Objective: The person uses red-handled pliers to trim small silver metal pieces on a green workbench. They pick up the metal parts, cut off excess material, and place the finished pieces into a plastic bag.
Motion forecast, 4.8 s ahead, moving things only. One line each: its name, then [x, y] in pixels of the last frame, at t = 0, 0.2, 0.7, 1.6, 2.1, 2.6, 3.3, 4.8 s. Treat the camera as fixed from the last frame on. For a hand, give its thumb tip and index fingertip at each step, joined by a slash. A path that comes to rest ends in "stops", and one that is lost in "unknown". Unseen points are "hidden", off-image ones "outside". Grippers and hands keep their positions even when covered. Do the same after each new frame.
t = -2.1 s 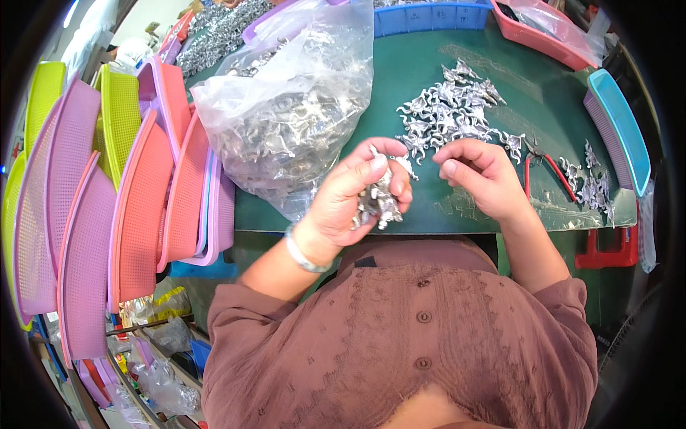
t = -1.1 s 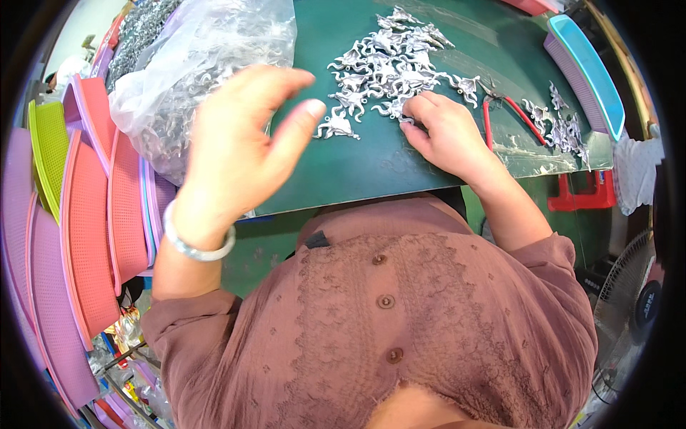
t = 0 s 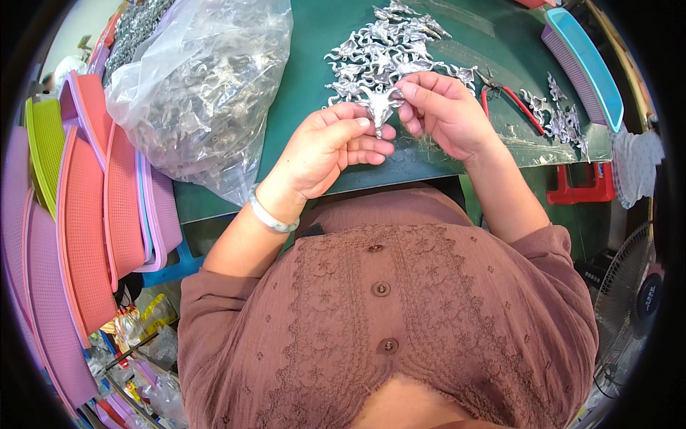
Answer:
silver bull-skull pendant: [378, 106] [365, 121] [364, 129] [377, 135] [363, 140] [373, 127] [369, 128] [369, 147]
silver bull-skull pendant: [414, 66] [414, 66] [414, 66] [396, 97] [389, 107] [375, 97] [372, 100] [366, 138]
left hand: [362, 115]/[378, 117] [342, 97]/[376, 96] [334, 94]/[364, 91] [368, 98]/[386, 99] [358, 96]/[376, 101] [348, 94]/[373, 82] [346, 96]/[367, 75] [368, 104]/[381, 107]
right hand: [407, 86]/[400, 95] [396, 120]/[389, 113] [416, 97]/[409, 63] [397, 113]/[401, 95] [411, 80]/[404, 91] [400, 117]/[392, 101] [396, 128]/[392, 107] [420, 100]/[402, 104]

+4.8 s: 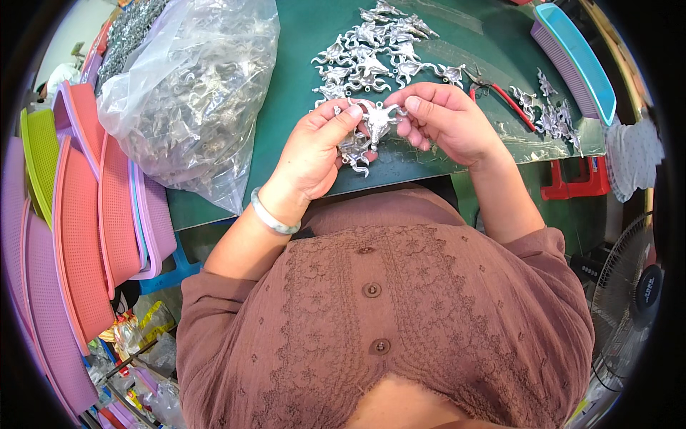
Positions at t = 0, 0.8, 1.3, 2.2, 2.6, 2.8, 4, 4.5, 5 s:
silver bull-skull pendant: [354, 150] [354, 150] [356, 140] [354, 143] [247, 67] [110, 11] hidden hidden hidden
silver bull-skull pendant: [353, 142] [352, 141] [355, 130] [354, 132] [247, 51] [112, 2] hidden hidden hidden
silver bull-skull pendant: [376, 119] [377, 111] [367, 103] [361, 110] [252, 33] outside hidden hidden hidden
silver bull-skull pendant: hidden hidden hidden hidden [322, 118] [322, 118] [331, 114] [337, 104] [365, 95]
left hand: [355, 107]/[368, 109] [349, 104]/[364, 110] [338, 96]/[364, 89] [345, 106]/[358, 89] [227, 27]/[243, 1] [115, 4]/outside [347, 121]/[344, 109] [347, 112]/[350, 103] [329, 92]/[344, 91]
right hand: [407, 101]/[389, 106] [406, 95]/[400, 106] [394, 126]/[388, 110] [390, 130]/[384, 96] [407, 120]/[403, 97] [420, 102]/[417, 87] [374, 77]/[385, 66] [372, 77]/[375, 58] [400, 77]/[389, 70]

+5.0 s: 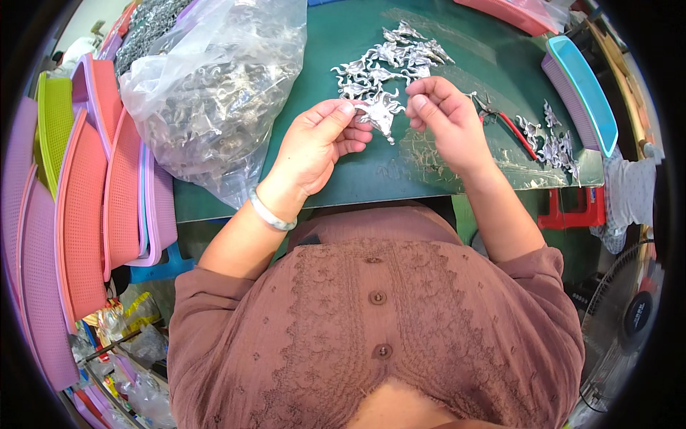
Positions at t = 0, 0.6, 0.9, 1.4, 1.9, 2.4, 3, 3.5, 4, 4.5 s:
silver bull-skull pendant: [381, 113] [384, 125] [382, 120] [375, 115] [350, 139] [347, 148] [353, 150] [347, 148] stops
silver bull-skull pendant: hidden [382, 101] [382, 101] [382, 101] [382, 101] [383, 109] [387, 131] stops
left hand: [347, 106]/[362, 106] [351, 110]/[369, 114] [349, 111]/[369, 110] [343, 112]/[356, 109] [337, 119]/[350, 122] [352, 123]/[357, 115] [358, 115]/[367, 118] [354, 110]/[362, 116] [349, 111]/[362, 116] [341, 112]/[363, 117]
right hand: [415, 99]/[406, 91] [409, 100]/[405, 111] [410, 110]/[404, 112] [405, 136]/[399, 120] [403, 116]/[403, 95] [408, 112]/[408, 105] [405, 118]/[396, 129] [411, 107]/[398, 118] stops

